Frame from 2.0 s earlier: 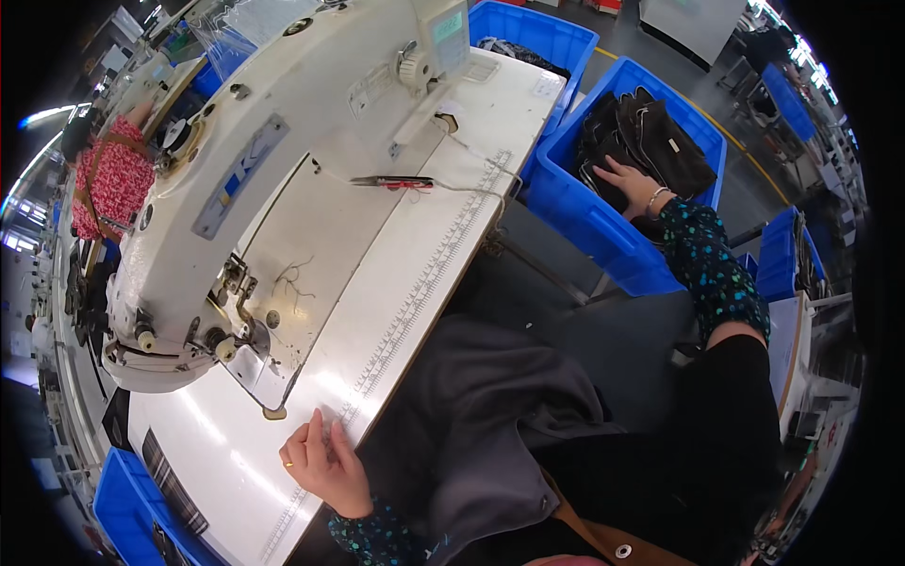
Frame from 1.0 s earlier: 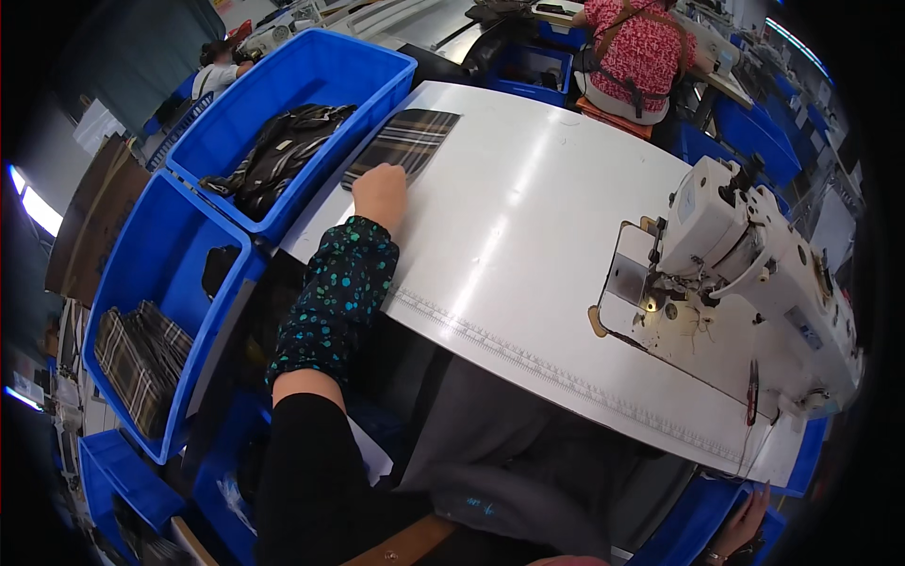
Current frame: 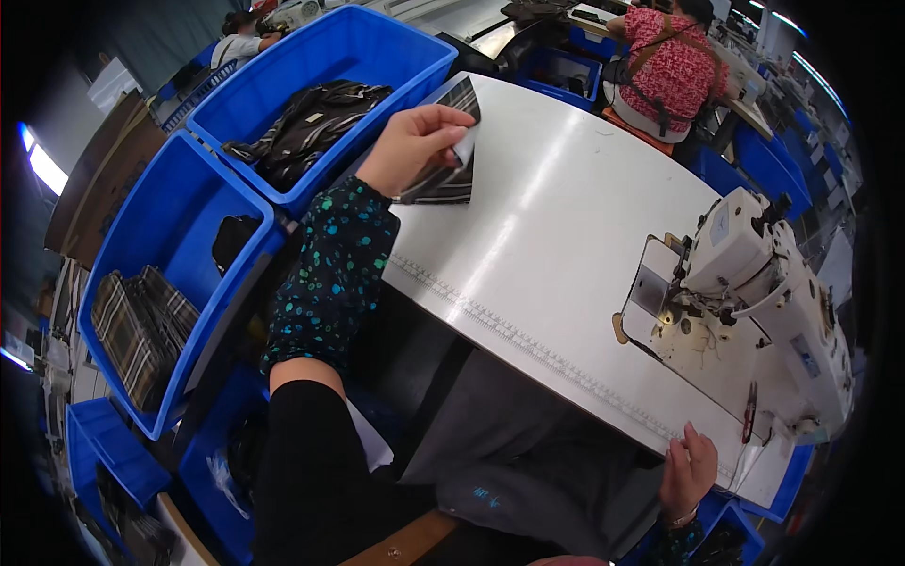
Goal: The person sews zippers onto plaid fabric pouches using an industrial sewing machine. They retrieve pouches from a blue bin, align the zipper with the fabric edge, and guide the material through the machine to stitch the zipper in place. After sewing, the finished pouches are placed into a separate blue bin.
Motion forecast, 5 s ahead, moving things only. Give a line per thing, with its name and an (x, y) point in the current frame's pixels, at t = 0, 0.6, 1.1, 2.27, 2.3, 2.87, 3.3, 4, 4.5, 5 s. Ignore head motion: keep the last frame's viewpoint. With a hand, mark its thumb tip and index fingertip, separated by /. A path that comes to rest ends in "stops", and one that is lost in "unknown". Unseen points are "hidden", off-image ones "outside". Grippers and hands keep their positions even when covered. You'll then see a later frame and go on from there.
plaid fabric panel: (450, 130) (501, 336) (555, 321) (584, 307) (584, 307) (584, 307) (584, 307) (584, 307) (584, 307) (611, 297)
stack of plaid fabric panels: (444, 190) (423, 142) (455, 131) stops
dark-lined plaid zipper pouch: hidden hidden hidden (503, 370) (508, 388) (520, 379) (515, 449) (574, 371) (568, 312) (551, 318)
left hand: (461, 129)/(472, 126) (456, 209)/(436, 190) (418, 173)/(408, 159) (388, 289)/(371, 265) (405, 316)/(388, 287) (411, 323)/(418, 302) (527, 453)/(510, 455) (408, 354)/(428, 322) (601, 272)/(589, 251) (595, 311)/(560, 267)
right hand: (667, 455)/(673, 443) (532, 397)/(555, 345) (583, 376)/(593, 337) (582, 399)/(597, 367) (577, 415)/(579, 389) (589, 431)/(600, 374) (537, 463)/(542, 437) (650, 434)/(656, 422) (613, 361)/(615, 343) (603, 375)/(608, 354)

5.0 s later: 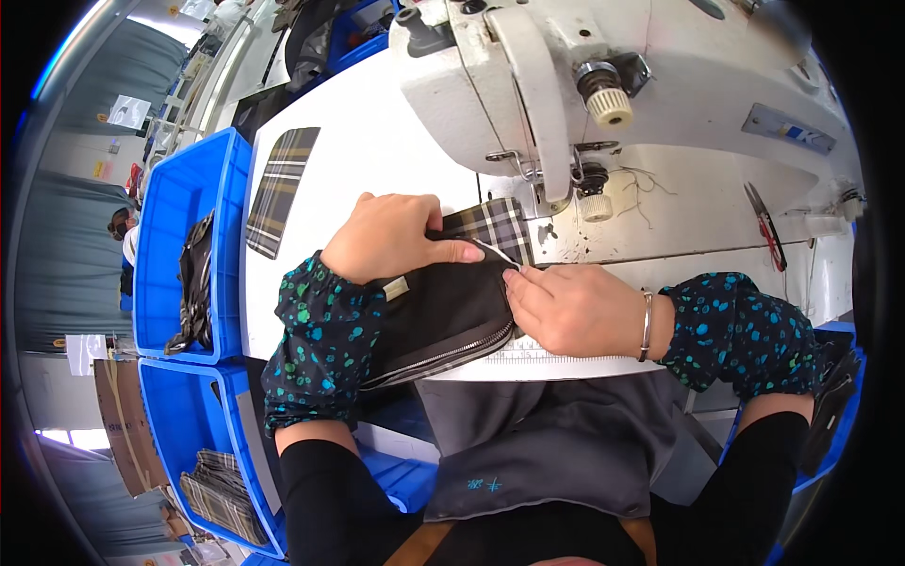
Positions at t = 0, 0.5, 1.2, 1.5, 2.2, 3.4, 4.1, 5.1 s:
plaid fabric panel: (489, 226) (499, 227) (536, 230) (514, 251) (519, 329) (515, 332) (539, 315) hidden
dark-lined plaid zipper pouch: (431, 304) (428, 300) (452, 273) (439, 290) (454, 280) (460, 284) (483, 268) (439, 232)
left hand: (478, 258)/(422, 238) (470, 252)/(448, 236) (505, 201)/(495, 192) (485, 225)/(480, 218) (515, 214)/(504, 203) (511, 208)/(499, 196) (525, 179)/(521, 171) (514, 295)/(531, 248)
right hand: (535, 314)/(523, 292) (533, 315)/(523, 290) (546, 299)/(535, 275) (532, 286)/(532, 237) (547, 273)/(541, 251) (550, 273)/(541, 244) (574, 252)/(551, 220) (559, 325)/(562, 295)

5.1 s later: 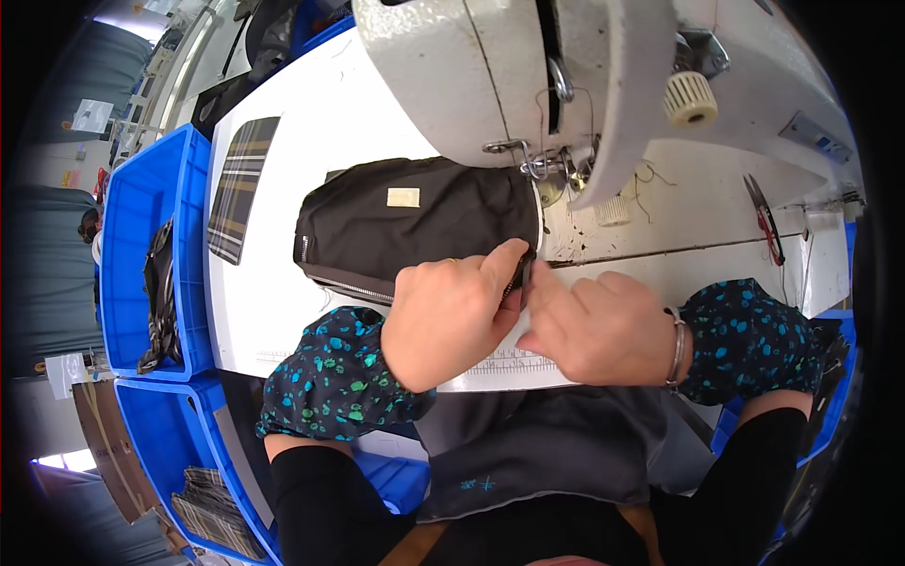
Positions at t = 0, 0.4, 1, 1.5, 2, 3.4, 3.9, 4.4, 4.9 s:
dark-lined plaid zipper pouch: (413, 229) (403, 224) (407, 231) (396, 224) (386, 220) (354, 229) (363, 214) (366, 226) (376, 219)
left hand: (498, 296)/(516, 244) (493, 277)/(519, 233) (491, 277)/(515, 233) (504, 254)/(517, 214) (504, 257)/(515, 234) (480, 251)/(508, 228) (484, 246)/(508, 223) (497, 234)/(506, 223) (492, 226)/(503, 202)
right hand: (550, 327)/(552, 295) (539, 311)/(537, 286) (541, 312)/(536, 285) (545, 296)/(545, 268) (546, 294)/(539, 269) (532, 281)/(539, 265) (533, 283)/(526, 261) (538, 267)/(535, 251) (535, 265)/(542, 255)

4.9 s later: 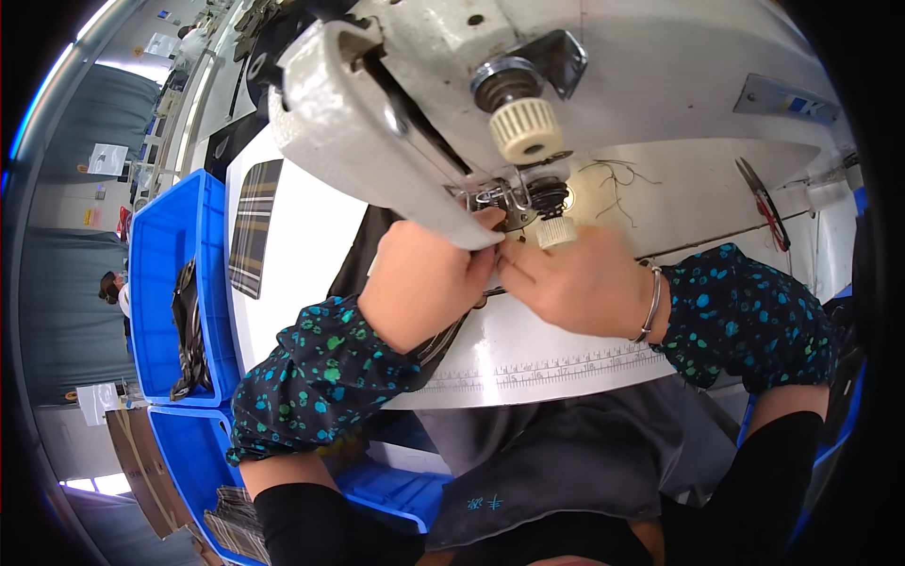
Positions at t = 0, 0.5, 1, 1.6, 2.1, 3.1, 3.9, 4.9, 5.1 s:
plaid fabric panel: hidden hidden (478, 352) (518, 382) (519, 388) hidden (471, 332) (451, 324) (503, 316)
dark-lined plaid zipper pouch: (371, 252) (373, 252) (441, 317) (454, 364) (452, 364) (450, 361) (448, 302) (420, 254) (449, 237)
left hand: (480, 248)/(490, 223) (485, 256)/(495, 236) (466, 240)/(444, 232) (486, 279)/(501, 255) (490, 287)/(507, 252) (499, 266)/(510, 243) (497, 244)/(489, 233) (363, 188)/(358, 180) (478, 292)/(466, 274)
right hand: (526, 281)/(532, 271) (527, 292)/(532, 280) (535, 289)/(536, 277) (527, 310)/(530, 300) (544, 317)/(548, 302) (559, 346)/(545, 306) (542, 295)/(531, 260) (537, 304)/(539, 298) (536, 301)/(546, 297)

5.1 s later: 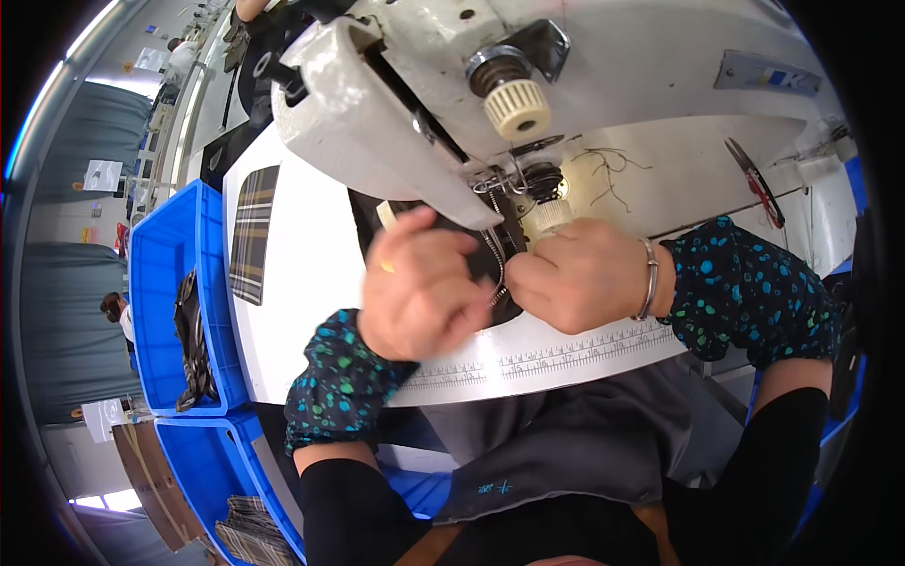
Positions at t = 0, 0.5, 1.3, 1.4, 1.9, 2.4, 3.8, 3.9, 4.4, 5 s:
plaid fabric panel: (503, 308) (486, 297) (506, 275) (506, 275) (492, 261) (491, 262) hidden hidden hidden hidden
dark-lined plaid zipper pouch: (445, 233) (408, 219) (408, 225) (412, 230) (416, 252) (416, 254) (390, 213) (391, 211) (396, 215) (399, 212)
left hand: (476, 286)/(464, 268) (451, 262)/(474, 237) (448, 277)/(463, 239) (452, 283)/(469, 247) (483, 321)/(503, 286) (495, 331)/(511, 295) (468, 249)/(485, 224) (471, 248)/(484, 226) (483, 257)/(497, 227) (473, 261)/(498, 226)
right hand: (535, 292)/(544, 287) (536, 257)/(537, 252) (530, 376)/(542, 361) (535, 378)/(546, 363) (553, 320)/(524, 288) (554, 343)/(537, 315) (537, 264)/(513, 233) (537, 263)/(507, 233) (541, 266)/(527, 245) (542, 262)/(533, 247)

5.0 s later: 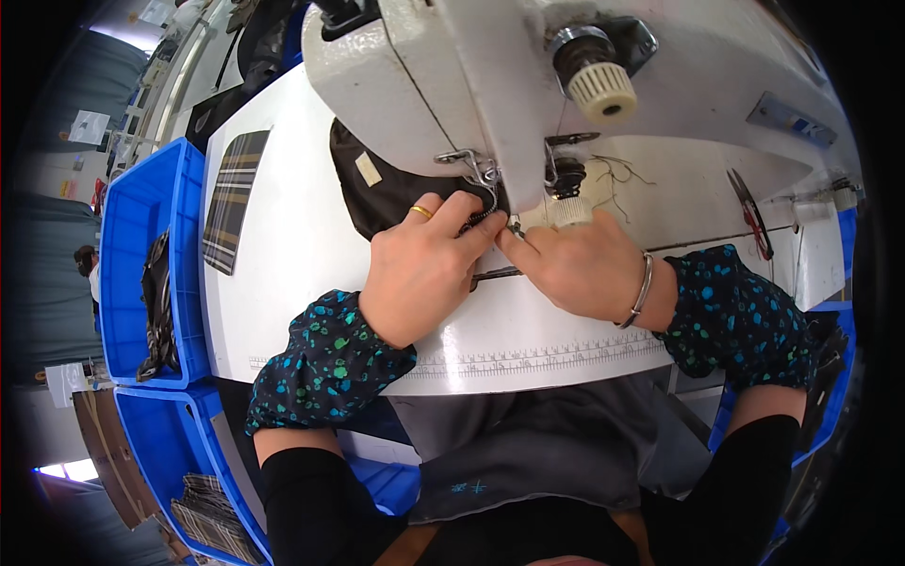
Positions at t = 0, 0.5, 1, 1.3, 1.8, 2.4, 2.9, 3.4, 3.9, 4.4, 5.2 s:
dark-lined plaid zipper pouch: (393, 191) (377, 204) (370, 199) (374, 197) (369, 201) (381, 214) (379, 230) (373, 216) stops
left hand: (462, 251)/(493, 218) (487, 231)/(487, 218) (460, 236)/(480, 209) (464, 247)/(489, 211) (468, 244)/(492, 209) (463, 268)/(493, 224) (490, 251)/(507, 226) (456, 260)/(476, 235) (465, 264)/(504, 230) (473, 257)/(506, 235) (478, 261)/(494, 234)
right hand: (533, 261)/(527, 245) (530, 239)/(530, 232) (519, 266)/(514, 252) (512, 267)/(506, 247) (507, 277)/(506, 259) (508, 286)/(512, 272) (528, 296)/(523, 270) (530, 282)/(529, 257) (532, 290)/(525, 262) stops

